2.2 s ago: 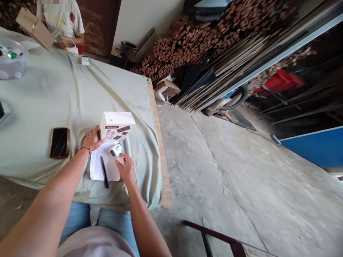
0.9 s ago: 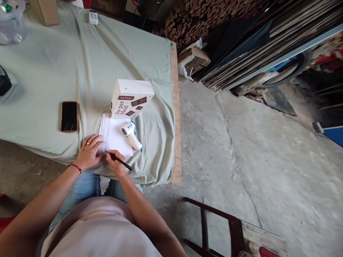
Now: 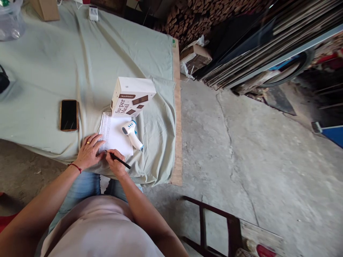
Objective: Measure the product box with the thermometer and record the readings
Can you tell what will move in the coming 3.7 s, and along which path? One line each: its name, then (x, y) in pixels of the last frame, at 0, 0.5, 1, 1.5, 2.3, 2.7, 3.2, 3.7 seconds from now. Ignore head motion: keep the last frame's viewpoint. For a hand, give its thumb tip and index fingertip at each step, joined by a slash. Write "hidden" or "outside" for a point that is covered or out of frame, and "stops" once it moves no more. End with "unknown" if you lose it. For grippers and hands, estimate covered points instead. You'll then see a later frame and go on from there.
right hand: (108, 153)/(105, 153) (108, 153)/(106, 153) (108, 153)/(105, 153) (108, 153)/(105, 153) (109, 153)/(106, 153) (110, 153)/(108, 153) (110, 153)/(108, 153) (115, 150)/(112, 148)

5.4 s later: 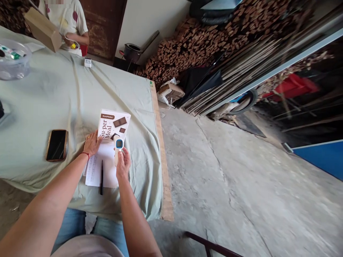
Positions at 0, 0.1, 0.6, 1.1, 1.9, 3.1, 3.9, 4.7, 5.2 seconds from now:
white and blue infrared thermometer: (119, 148) (119, 149) (118, 151) (120, 164) stops
black pen: (102, 177) (102, 177) (102, 177) (104, 176) (107, 196) (107, 194) (107, 193) (108, 194) (111, 192)
left hand: (101, 137)/(100, 131) (102, 137)/(100, 131) (104, 139)/(100, 130) (101, 150)/(102, 138) (89, 184)/(92, 175) stops
right hand: (120, 152)/(120, 147) (120, 151)/(120, 147) (119, 155)/(119, 151) (104, 172)/(104, 166) (99, 187)/(96, 183) (97, 187)/(94, 187) (98, 186)/(95, 186) (99, 186)/(97, 186) (106, 180)/(102, 175)

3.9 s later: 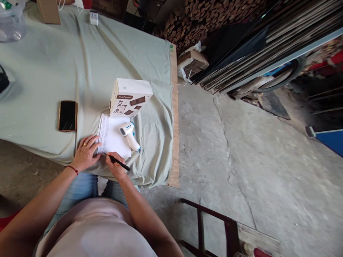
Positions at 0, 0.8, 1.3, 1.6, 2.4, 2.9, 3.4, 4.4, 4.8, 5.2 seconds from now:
white and blue infrared thermometer: (130, 136) (130, 136) (130, 136) (130, 136) (130, 121) (131, 119) (128, 123) (130, 135) stops
black pen: (117, 161) (119, 162) (121, 160) (114, 147) (113, 146) (113, 146) (113, 146) (116, 154) (117, 157) (119, 162)
left hand: (99, 153)/(103, 146) (100, 153)/(103, 146) (100, 153)/(103, 146) (99, 143)/(100, 140) (109, 107)/(109, 105) (111, 108)/(109, 104) (112, 111)/(107, 101) (100, 154)/(103, 143) stops
right hand: (108, 156)/(105, 156) (109, 156)/(107, 156) (115, 150)/(112, 146) (120, 141)/(112, 135) (128, 125)/(126, 122) (129, 123)/(131, 119) (127, 127)/(130, 123) (112, 151)/(113, 147) unknown

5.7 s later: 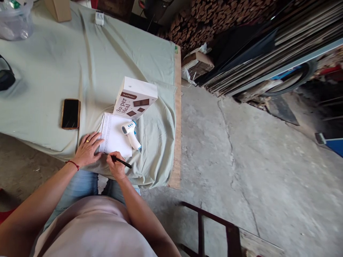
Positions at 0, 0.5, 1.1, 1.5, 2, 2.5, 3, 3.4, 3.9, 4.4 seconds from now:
black pen: (120, 161) (119, 160) (120, 161) (120, 161) (121, 161) (122, 161) (123, 161) (121, 160) (125, 163) (117, 145)
right hand: (108, 155)/(109, 156) (108, 155)/(109, 156) (110, 155)/(109, 156) (110, 155)/(109, 157) (110, 155)/(111, 157) (111, 155)/(110, 156) (112, 155)/(112, 157) (111, 155)/(111, 157) (118, 153)/(116, 150) (127, 139)/(127, 131)

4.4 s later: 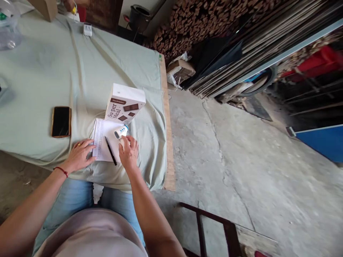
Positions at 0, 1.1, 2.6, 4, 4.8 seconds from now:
white and blue infrared thermometer: (123, 136) (125, 127) (127, 125) (129, 137) (129, 137)
black pen: (110, 151) (110, 151) (110, 151) (118, 169) (115, 172)
left hand: (95, 156)/(96, 147) (107, 114)/(104, 106) (107, 116)/(104, 106) (94, 160)/(97, 150) (94, 158)/(97, 150)
right hand: (121, 144)/(120, 136) (123, 133)/(123, 129) (126, 130)/(126, 125) (105, 163)/(105, 163) (103, 163)/(102, 166)

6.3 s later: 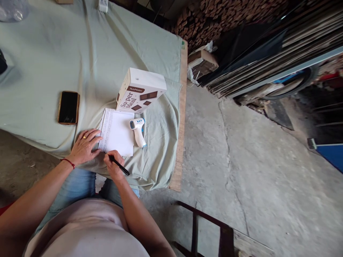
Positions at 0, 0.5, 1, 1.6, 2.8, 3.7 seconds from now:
black pen: (118, 164) (118, 164) (121, 165) (119, 165) (120, 166) (146, 167)
left hand: (99, 149)/(103, 140) (99, 149)/(103, 140) (99, 148)/(103, 140) (99, 148)/(102, 140) (99, 149)/(102, 140) (103, 148)/(113, 139)
right hand: (107, 154)/(107, 157) (107, 155)/(107, 157) (109, 155)/(109, 157) (109, 155)/(107, 157) (110, 156)/(109, 158) (141, 151)/(138, 149)

